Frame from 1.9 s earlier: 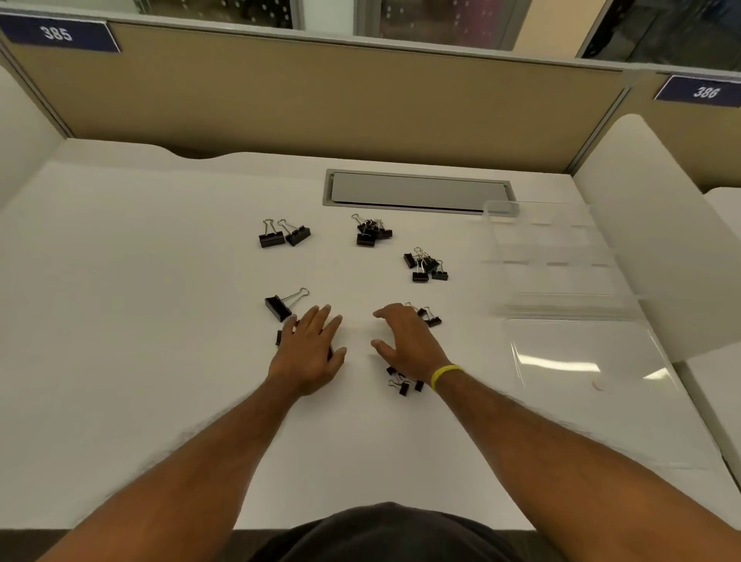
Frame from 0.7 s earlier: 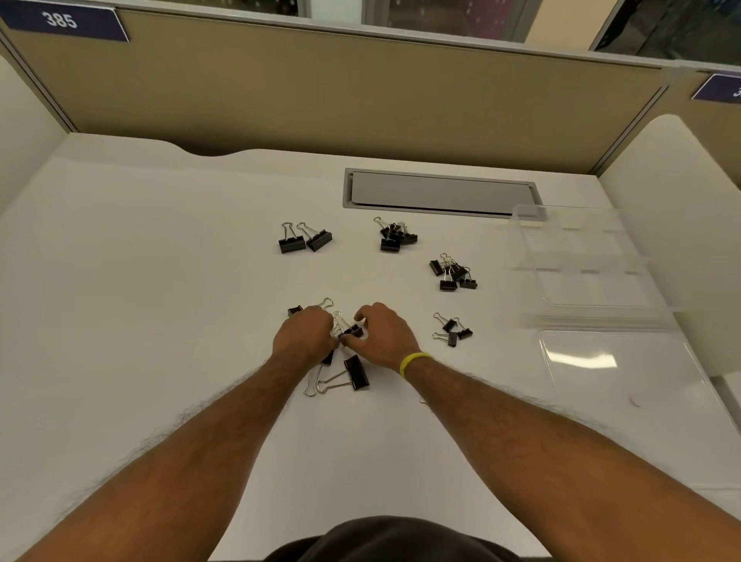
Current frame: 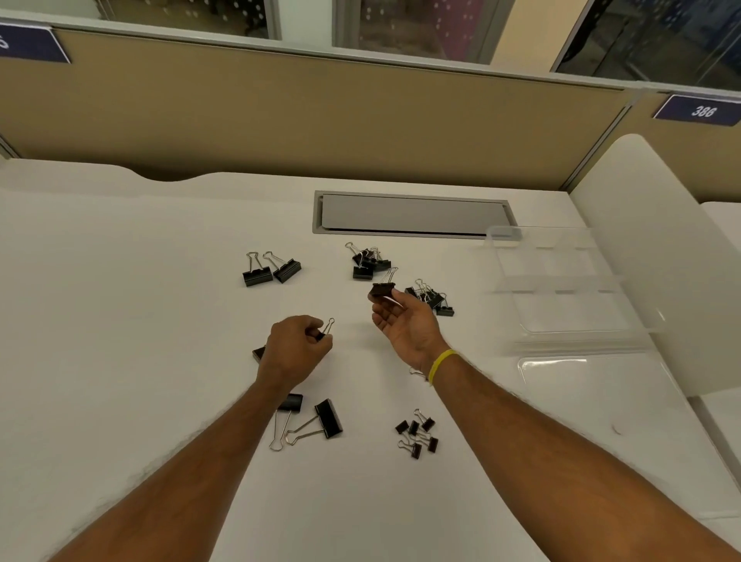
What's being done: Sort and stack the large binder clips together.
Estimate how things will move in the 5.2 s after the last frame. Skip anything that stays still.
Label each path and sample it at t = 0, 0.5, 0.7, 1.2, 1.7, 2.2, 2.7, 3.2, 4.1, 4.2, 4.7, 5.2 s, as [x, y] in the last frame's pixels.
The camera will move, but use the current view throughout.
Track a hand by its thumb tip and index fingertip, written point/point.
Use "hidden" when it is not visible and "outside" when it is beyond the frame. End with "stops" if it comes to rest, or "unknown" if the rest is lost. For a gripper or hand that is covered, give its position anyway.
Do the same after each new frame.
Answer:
medium black binder clip: [382, 290] [396, 255] [387, 258] [386, 249] stops
small black binder clip: [322, 333] [332, 316] [335, 313] [359, 302] [406, 321] [450, 361] [446, 366] stops
large black binder clip: [289, 404] [289, 404] [289, 404] [289, 404] [289, 404] [289, 404] [289, 404] [289, 404] [289, 404] [281, 406] [284, 392] [283, 277]
large black binder clip: [326, 418] [326, 418] [326, 418] [326, 418] [326, 418] [326, 418] [326, 418] [326, 418] [262, 375] [243, 374] [212, 339] [226, 291]
left hand: [328, 334]/[321, 323] [339, 316]/[332, 310] [341, 314]/[334, 308] [354, 300]/[361, 302] [390, 318]/[394, 317] [370, 326]/[372, 329] [344, 347]/[347, 348] [255, 385]/[260, 378] [257, 375]/[265, 372] [233, 371]/[238, 366] [206, 331]/[206, 326] [221, 283]/[220, 278]
right hand: [392, 293]/[378, 291] [395, 257]/[399, 260] [382, 256]/[385, 254] [393, 292]/[389, 287] [409, 326]/[408, 326] [459, 356]/[458, 363] [471, 377]/[465, 372] [350, 433]/[348, 395] [265, 425]/[283, 379] [268, 422]/[288, 377] [270, 393]/[286, 387] [283, 262]/[285, 278]

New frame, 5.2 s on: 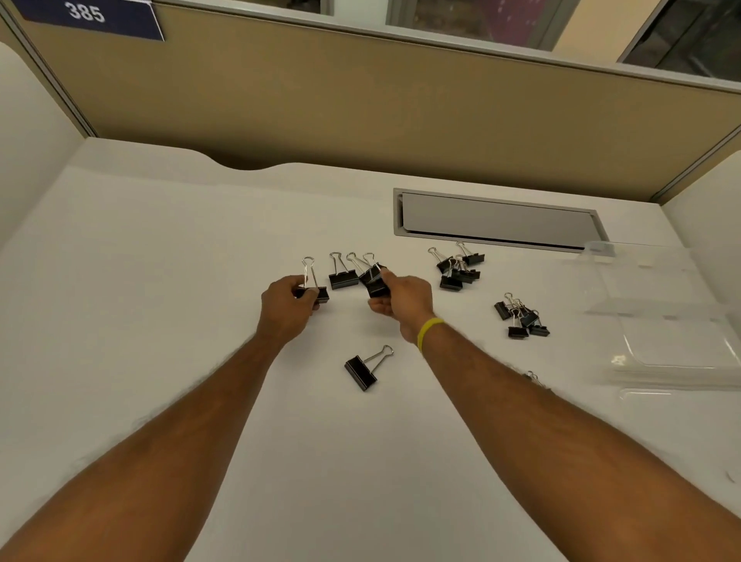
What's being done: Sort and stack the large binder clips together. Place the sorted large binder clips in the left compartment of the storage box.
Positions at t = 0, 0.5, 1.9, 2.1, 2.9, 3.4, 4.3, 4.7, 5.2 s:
large black binder clip: [362, 372] [362, 372] [349, 303] [338, 282] stops
large black binder clip: [377, 285] [366, 275] hidden hidden [376, 284] stops
large black binder clip: [311, 293] [319, 280] [314, 284] stops
left hand: [314, 286]/[309, 280] [318, 268]/[313, 267] [336, 295]/[350, 296] [324, 271]/[335, 272] [327, 334]/[316, 314] [375, 409]/[360, 356] [438, 489]/[415, 415] [430, 444]/[396, 379] [374, 392]/[346, 338]
right hand: [381, 270]/[379, 285] [360, 256]/[371, 269] [357, 314]/[343, 295] [345, 288]/[337, 281] [376, 324]/[376, 300] [403, 403]/[412, 353] [453, 490]/[477, 427] [454, 442]/[471, 383] [406, 384]/[421, 332]

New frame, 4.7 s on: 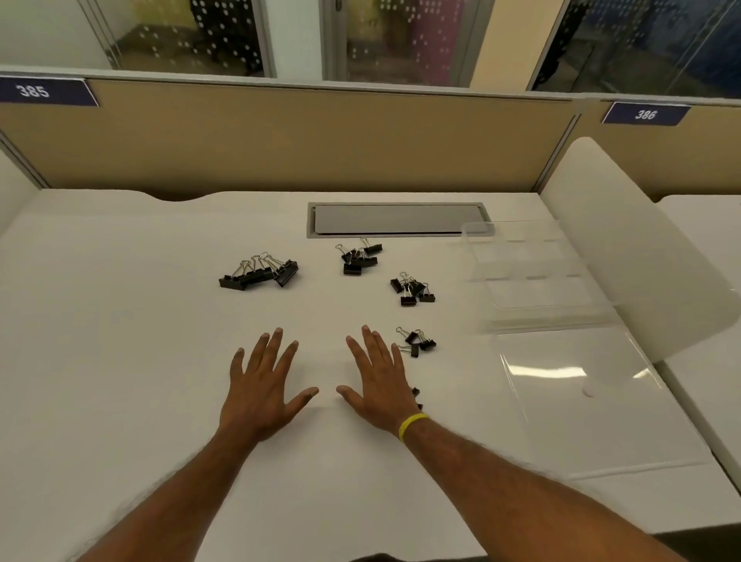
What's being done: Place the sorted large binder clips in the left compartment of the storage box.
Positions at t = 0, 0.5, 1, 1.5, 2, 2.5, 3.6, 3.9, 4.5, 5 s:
large black binder clip: [257, 278] [257, 278] [257, 278] [257, 278] [257, 278] [257, 278] [229, 267] [228, 280] [289, 298] [439, 271]
large black binder clip: [286, 275] [286, 275] [286, 275] [284, 272] [255, 245] [210, 272] [222, 283] [223, 285] [284, 299] [438, 273]
large black binder clip: [233, 282] [233, 282] [233, 282] [240, 272] [249, 261] [210, 285] [223, 296] [222, 295] [284, 304] [397, 276]
left hand: [314, 384]/[291, 340] [272, 352]/[253, 316] [246, 302]/[231, 276] [252, 291]/[238, 266] [240, 228]/[250, 235] [208, 256]/[213, 257] [207, 251]/[228, 260] [219, 259]/[230, 263] [286, 278]/[307, 281] [446, 242]/[466, 263]
right hand: [340, 384]/[352, 335] [304, 346]/[316, 304] [272, 289]/[285, 251] [280, 279]/[284, 265] [238, 249]/[243, 240] [236, 271]/[245, 247] [211, 274]/[224, 254] [209, 285]/[218, 264] [281, 291]/[285, 272] [449, 260]/[438, 260]

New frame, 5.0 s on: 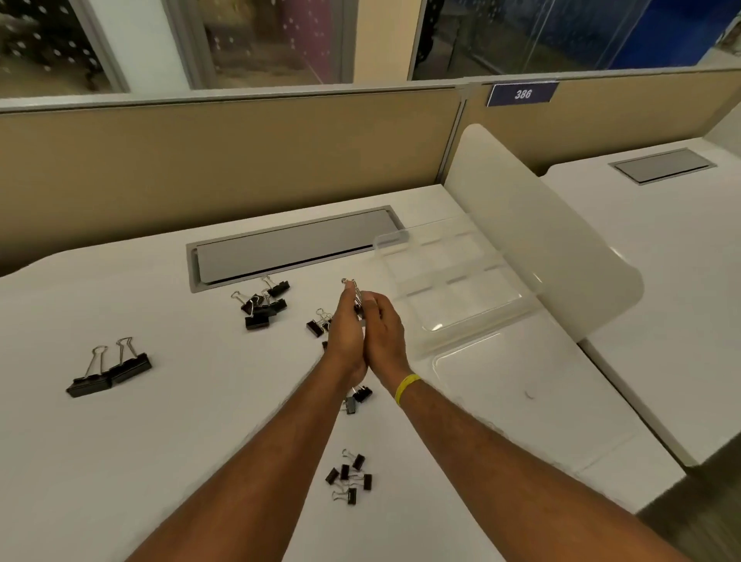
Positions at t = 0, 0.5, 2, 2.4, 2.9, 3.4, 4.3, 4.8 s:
large black binder clip: [89, 382] [89, 382] [89, 382] [89, 382] [89, 376] [98, 375] [185, 357] [354, 318]
large black binder clip: [130, 366] [130, 366] [130, 366] [130, 366] [125, 363] [133, 363] [196, 357] [369, 302]
large black binder clip: [359, 306] [413, 257] [406, 257] stops
large black binder clip: [358, 311] [411, 262] [410, 270] stops
large black binder clip: [313, 320] [410, 267] [399, 284] [399, 284] [399, 284] [399, 284] [399, 284] hidden
left hand: [357, 282]/[385, 298] [417, 229]/[436, 240] [255, 445]/[215, 378] [159, 448]/[116, 399] [113, 389]/[90, 360] [105, 378]/[94, 371] [193, 369]/[205, 347] [347, 330]/[352, 302]
right hand: [366, 298]/[354, 299] [422, 235]/[409, 243] [258, 423]/[258, 359] [179, 432]/[182, 369] [122, 399]/[108, 364] [133, 370]/[134, 368] [189, 357]/[193, 352] [363, 300]/[355, 298]

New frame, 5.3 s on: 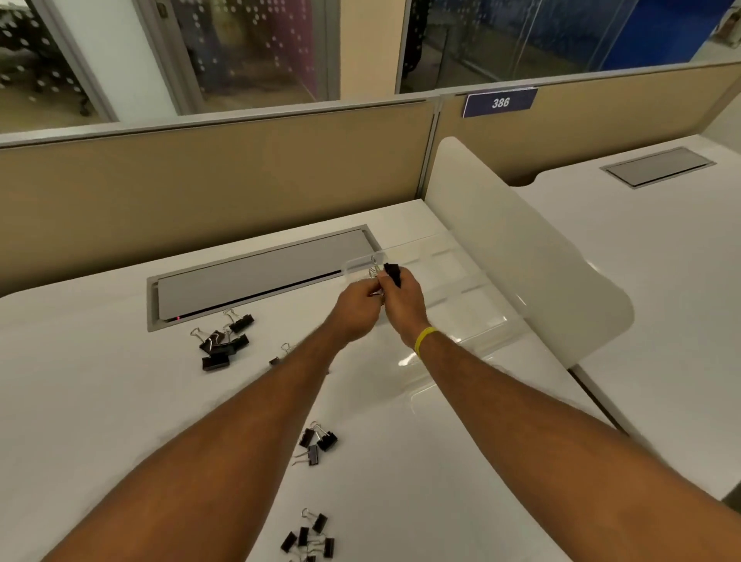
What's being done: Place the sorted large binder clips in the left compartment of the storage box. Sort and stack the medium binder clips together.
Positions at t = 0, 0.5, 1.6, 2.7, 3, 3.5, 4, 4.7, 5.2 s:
large black binder clip: [391, 275] [382, 293] stops
bunch of tiny black binder clips: [308, 538] [308, 538] [308, 538] [314, 528] [315, 530] [309, 522] [294, 521] [249, 527] [250, 530]
left hand: [378, 297]/[394, 284] [347, 282]/[347, 268] [300, 534]/[281, 450] [305, 559]/[300, 540] [299, 551]/[293, 547] [294, 549]/[288, 554] [268, 530]/[292, 520] [235, 522]/[247, 527] [235, 527]/[249, 533]
right hand: [383, 273]/[380, 272] [401, 278]/[396, 261] [327, 487]/[333, 428] outside/[312, 513] [314, 561]/[314, 530] [311, 550]/[318, 542] [298, 518]/[296, 509] outside/[282, 523] [314, 536]/[310, 531]

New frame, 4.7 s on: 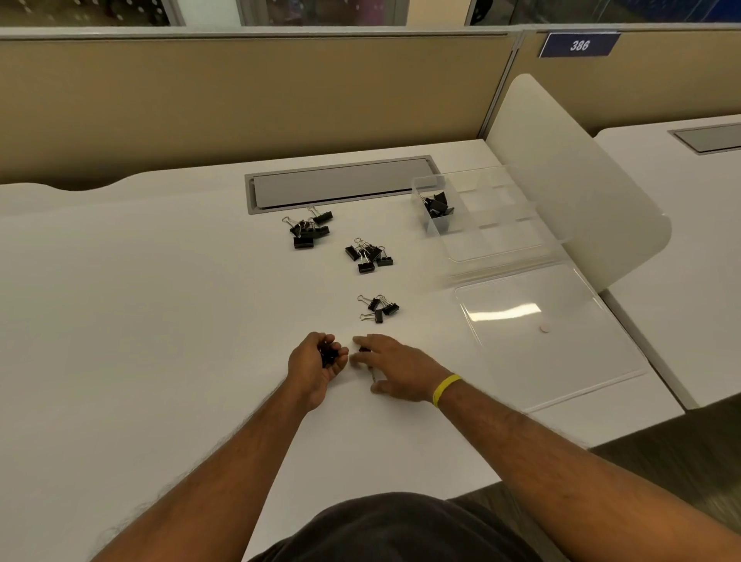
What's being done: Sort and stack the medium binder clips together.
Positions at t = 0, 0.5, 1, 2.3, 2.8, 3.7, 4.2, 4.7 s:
bunch of tiny black binder clips: [329, 353] [329, 357] [355, 353] [492, 185] [472, 199] stops
left hand: [325, 339]/[335, 341] [324, 343]/[336, 346] [348, 337]/[368, 338] [499, 142]/[502, 175] [483, 131]/[474, 155] [399, 279]/[375, 243] [363, 322]/[341, 283] [361, 316]/[343, 290]
right hand: [374, 383]/[354, 353] [378, 363]/[373, 363] [365, 344]/[361, 337] [502, 161]/[484, 168] [514, 151]/[498, 166] [417, 268]/[425, 228] [394, 310]/[396, 288] [393, 313]/[392, 307]

